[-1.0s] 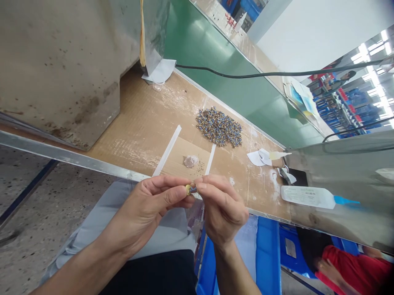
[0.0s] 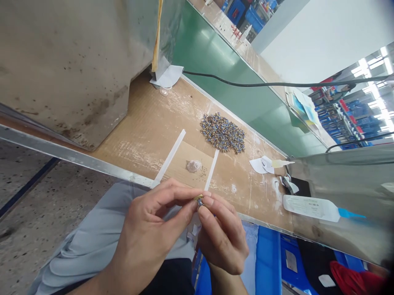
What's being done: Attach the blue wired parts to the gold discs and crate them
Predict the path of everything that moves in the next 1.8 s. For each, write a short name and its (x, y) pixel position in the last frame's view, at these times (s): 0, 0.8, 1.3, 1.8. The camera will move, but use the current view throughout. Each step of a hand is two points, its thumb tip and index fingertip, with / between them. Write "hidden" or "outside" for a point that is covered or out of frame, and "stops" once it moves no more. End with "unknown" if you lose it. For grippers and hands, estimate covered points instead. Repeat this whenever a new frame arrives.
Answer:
gold disc: (200, 197) (194, 195) (196, 199) (191, 199)
left hand: (203, 202)/(210, 198) (192, 197)/(194, 180) (193, 201)/(200, 183) (198, 197)/(196, 177)
right hand: (197, 214)/(199, 220) (215, 205)/(214, 192) (200, 200)/(196, 197) (195, 201)/(193, 193)

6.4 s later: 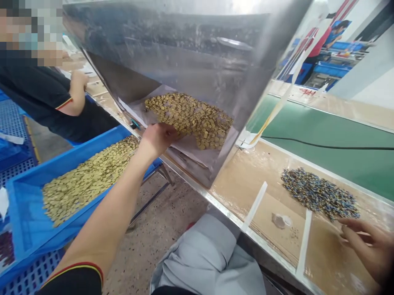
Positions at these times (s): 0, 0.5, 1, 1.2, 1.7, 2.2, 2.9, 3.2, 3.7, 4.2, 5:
gold disc: hidden hidden hidden (287, 245) (294, 243) (299, 253) (277, 227) stops
blue wired part: hidden hidden hidden (338, 242) (302, 248) (308, 257) (296, 218) (294, 218) (300, 218) (301, 220) (301, 225)

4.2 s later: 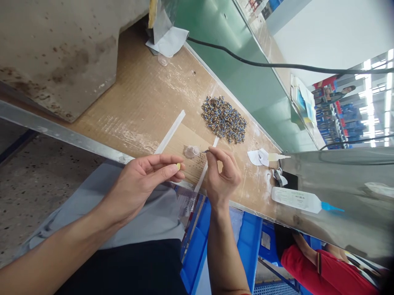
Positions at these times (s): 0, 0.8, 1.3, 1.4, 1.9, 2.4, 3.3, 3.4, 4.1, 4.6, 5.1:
gold disc: (179, 166) (178, 166) (190, 181) (191, 183) (191, 185) (192, 188) (193, 189) (193, 187) (196, 184) (195, 183) (197, 187)
blue wired part: (205, 152) (205, 156) (202, 182) (200, 184) (199, 186) (198, 189) (199, 192) (199, 190) (195, 187) (195, 190) (197, 196)
left hand: (184, 165)/(183, 162) (184, 166)/(182, 161) (193, 180)/(193, 175) (193, 181)/(195, 177) (195, 182)/(196, 180) (196, 184)/(196, 183) (200, 183)/(197, 189) (199, 183)/(197, 186) (197, 187)/(203, 186) (195, 186)/(196, 182) (192, 189)/(194, 190)
right hand: (210, 154)/(207, 150) (209, 160)/(207, 157) (209, 182)/(208, 183) (207, 182)/(206, 183) (204, 184)/(205, 184) (205, 186)/(206, 187) (211, 191)/(207, 191) (212, 193)/(206, 190) (190, 200)/(198, 203) (202, 186)/(203, 178) (198, 189)/(200, 189)

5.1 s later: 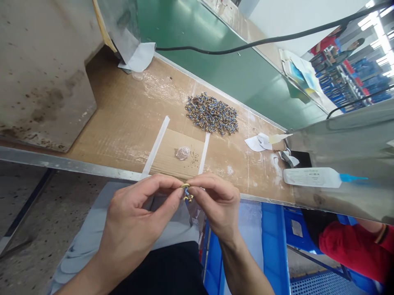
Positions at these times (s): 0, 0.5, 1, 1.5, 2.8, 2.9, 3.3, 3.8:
gold disc: (185, 186) (191, 185) (208, 194) (218, 195) (211, 194) stops
blue wired part: (187, 194) (189, 191) (200, 191) (211, 199) (212, 202) (214, 203) (217, 204) (215, 198)
left hand: (182, 189)/(184, 189) (194, 190)/(188, 193) (209, 194)/(201, 200) (220, 197)/(212, 204) (204, 196)/(204, 198) (204, 196)/(205, 199) (206, 198)/(211, 202) (220, 199)/(210, 204)
right hand: (187, 187)/(185, 187) (193, 191)/(192, 181) (205, 198)/(207, 188) (217, 202)/(216, 191) (213, 200)/(216, 194) (216, 199)/(218, 193) (215, 200)/(221, 194) (211, 204)/(215, 194)

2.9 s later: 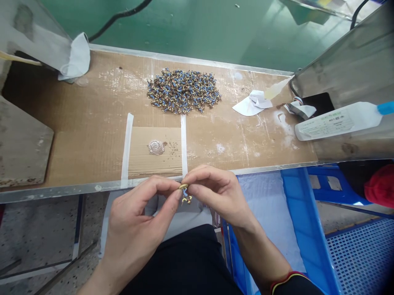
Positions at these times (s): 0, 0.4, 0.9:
left hand: (177, 191)/(179, 193) (177, 192)/(182, 197) (189, 192)/(184, 198)

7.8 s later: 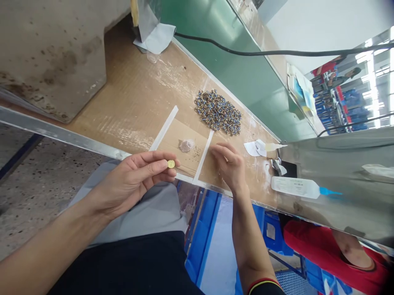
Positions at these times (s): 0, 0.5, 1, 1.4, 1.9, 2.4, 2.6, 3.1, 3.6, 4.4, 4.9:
gold disc: (171, 164) (168, 150) (167, 150) (167, 151) (167, 151) (167, 151) (167, 152) (167, 152) (167, 151) (182, 168) (181, 170)
blue wired part: hidden (202, 144) (192, 143) (190, 143) (191, 143) (197, 141) (196, 142) (197, 143) (195, 138) (194, 167) (188, 170)
left hand: (174, 161)/(174, 159) (171, 147)/(171, 144) (171, 148)/(173, 145) (171, 148)/(173, 146) (170, 148)/(173, 146) (170, 148)/(173, 147) (171, 148)/(173, 147) (171, 148)/(173, 147) (171, 148)/(173, 147) (182, 165)/(183, 161) (184, 167)/(183, 164)
right hand: (215, 150)/(208, 149) (207, 146)/(205, 143) (199, 143)/(193, 142) (198, 143)/(191, 142) (198, 143)/(192, 141) (204, 141)/(199, 139) (204, 142)/(197, 139) (203, 144)/(199, 140) (202, 138)/(195, 136) (202, 168)/(201, 164) (195, 168)/(193, 166)

